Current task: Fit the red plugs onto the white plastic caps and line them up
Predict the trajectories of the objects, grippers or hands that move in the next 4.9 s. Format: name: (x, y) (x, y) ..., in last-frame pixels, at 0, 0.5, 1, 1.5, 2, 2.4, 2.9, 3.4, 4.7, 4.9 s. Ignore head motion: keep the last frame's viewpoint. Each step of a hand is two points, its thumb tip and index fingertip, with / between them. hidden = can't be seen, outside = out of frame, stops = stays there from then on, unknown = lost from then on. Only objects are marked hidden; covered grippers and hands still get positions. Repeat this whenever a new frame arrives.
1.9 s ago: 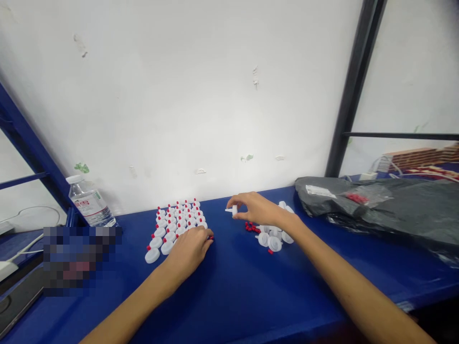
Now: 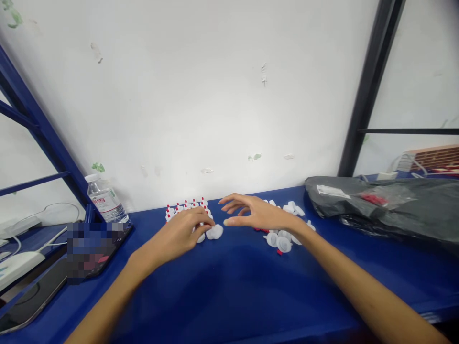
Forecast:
white plastic cap: (217, 231) (198, 241) (179, 251) (162, 259) stops
white plastic cap: hidden hidden hidden (262, 209) (247, 210) (243, 211) (227, 210) (238, 196) (235, 206) (233, 203)
right hand: (228, 226)/(220, 206) (233, 206)/(227, 200) (244, 197)/(239, 196) (262, 206)/(260, 206) (250, 202)/(249, 203) (238, 202)/(237, 200) (226, 208)/(231, 206) (236, 194)/(240, 196) (234, 196)/(234, 189) (233, 195)/(232, 192)

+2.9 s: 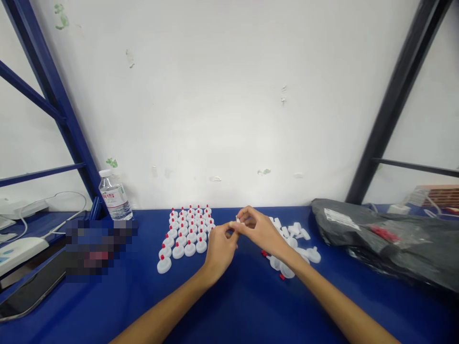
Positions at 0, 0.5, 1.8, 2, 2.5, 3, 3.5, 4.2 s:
white plastic cap: (236, 224) (248, 211) (245, 222) (244, 218) (221, 236) (183, 264) stops
small red plug: hidden (233, 209) (239, 217) (238, 213) (218, 230) hidden hidden (180, 255)
left hand: (241, 226)/(245, 229) (234, 210)/(234, 211) (239, 217)/(238, 216) (241, 218)/(237, 211) (218, 231)/(222, 228) (183, 255)/(185, 258) (226, 255)/(230, 253) (265, 254)/(265, 251)
right hand: (234, 222)/(239, 219) (247, 209)/(249, 210) (246, 212)/(245, 204) (244, 210)/(243, 206) (253, 202)/(249, 204) (262, 197)/(256, 199) (273, 239)/(271, 233) (279, 251)/(283, 249)

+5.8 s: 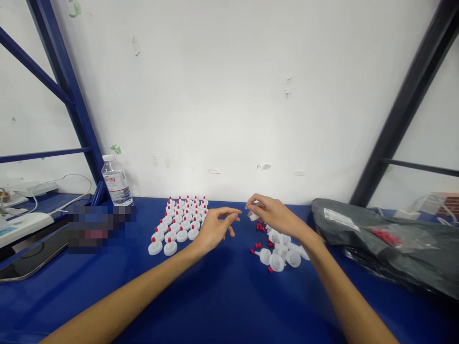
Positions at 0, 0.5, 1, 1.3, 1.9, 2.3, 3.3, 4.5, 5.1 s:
white plastic cap: (253, 215) (250, 219) (247, 220) (248, 219) (195, 255) (186, 245) (182, 244) stops
small red plug: (240, 212) (239, 214) (239, 217) (240, 216) hidden hidden (182, 236) stops
left hand: (241, 214)/(242, 213) (243, 215)/(244, 215) (241, 215)/(243, 218) (240, 216)/(244, 215) (182, 245)/(191, 252) (175, 235)/(184, 242) (252, 252)/(253, 252) (234, 228)/(234, 224) (229, 223)/(231, 224)
right hand: (248, 207)/(248, 212) (241, 208)/(245, 190) (238, 207)/(243, 188) (239, 202)/(241, 190) (243, 200)/(253, 189) (251, 200)/(254, 198) (272, 243)/(268, 229) (242, 234)/(241, 221) (234, 225)/(233, 216)

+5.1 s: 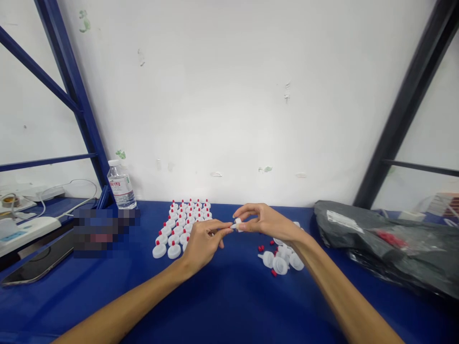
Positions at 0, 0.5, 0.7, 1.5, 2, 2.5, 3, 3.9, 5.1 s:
white plastic cap: (237, 225) (239, 228) (217, 247) (196, 247) stops
small red plug: (232, 226) (234, 226) (214, 239) hidden hidden (195, 239) stops
white plastic cap: hidden hidden hidden hidden hidden (279, 236) (251, 216) (246, 214) (244, 217)
small red plug: hidden hidden hidden hidden hidden (263, 248) (237, 226) (236, 215) (237, 214)
left hand: (232, 226)/(234, 227) (233, 225)/(236, 226) (217, 239)/(219, 243) (192, 240)/(198, 244) (236, 238)/(238, 239) (262, 248)/(264, 250) (237, 227)/(238, 226) (239, 218)/(237, 215) (238, 217)/(239, 216)
right hand: (237, 228)/(236, 219) (238, 216)/(236, 213) (244, 205)/(244, 204) (246, 207)/(244, 206) (269, 221)/(273, 222) (279, 233)/(278, 229) (248, 219)/(246, 216) (244, 223)/(243, 211) (242, 225)/(241, 215)

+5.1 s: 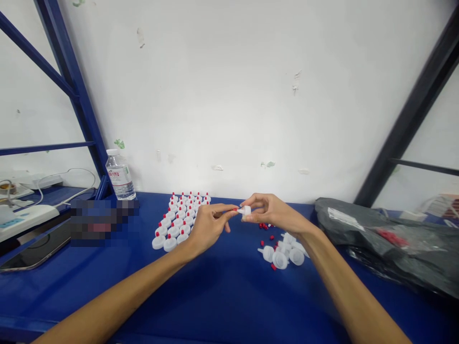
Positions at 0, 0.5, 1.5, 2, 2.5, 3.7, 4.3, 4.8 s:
white plastic cap: (245, 211) (242, 213) (215, 242) (208, 241) stops
small red plug: (239, 208) (236, 207) hidden hidden (208, 231) stops
white plastic cap: hidden hidden hidden hidden (276, 218) (270, 221) (270, 222) (263, 223)
small red plug: hidden hidden (263, 243) (263, 243) (263, 244) hidden (261, 240) (250, 221)
left hand: (239, 211)/(240, 210) (239, 210)/(240, 211) (213, 237)/(217, 242) (215, 230)/(216, 236) (255, 253)/(264, 244) (262, 245)/(265, 246) (259, 241)/(261, 241) (250, 222)/(251, 221)
right hand: (244, 220)/(243, 209) (240, 214)/(237, 212) (243, 207)/(240, 203) (260, 199)/(258, 200) (279, 227)/(283, 227) (267, 229)/(269, 225) (267, 230)/(268, 222) (262, 230)/(261, 221)

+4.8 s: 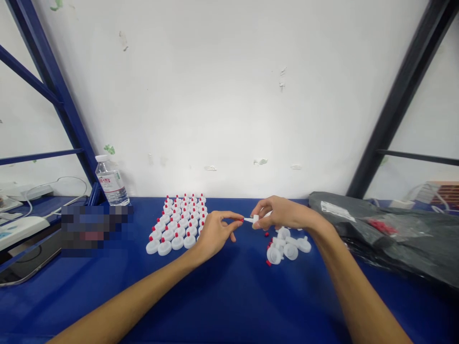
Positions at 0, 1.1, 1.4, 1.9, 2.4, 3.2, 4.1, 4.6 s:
white plastic cap: (255, 221) (244, 212) (226, 201) (142, 261) stops
small red plug: (242, 220) (238, 204) (222, 192) (144, 249) stops
white plastic cap: hidden hidden hidden hidden hidden hidden (271, 228) (262, 215)
left hand: (243, 221)/(244, 219) (241, 206)/(243, 201) (226, 196)/(229, 188) (147, 252)/(150, 246) (148, 254)/(144, 239) (218, 250)/(222, 254) (255, 224)/(254, 224) (250, 231)/(250, 233)
right hand: (255, 228)/(254, 219) (246, 216)/(238, 202) (242, 198)/(235, 192) (244, 193)/(243, 194) (244, 193)/(243, 195) (257, 205)/(259, 207) (273, 228)/(277, 227) (260, 206)/(262, 210)

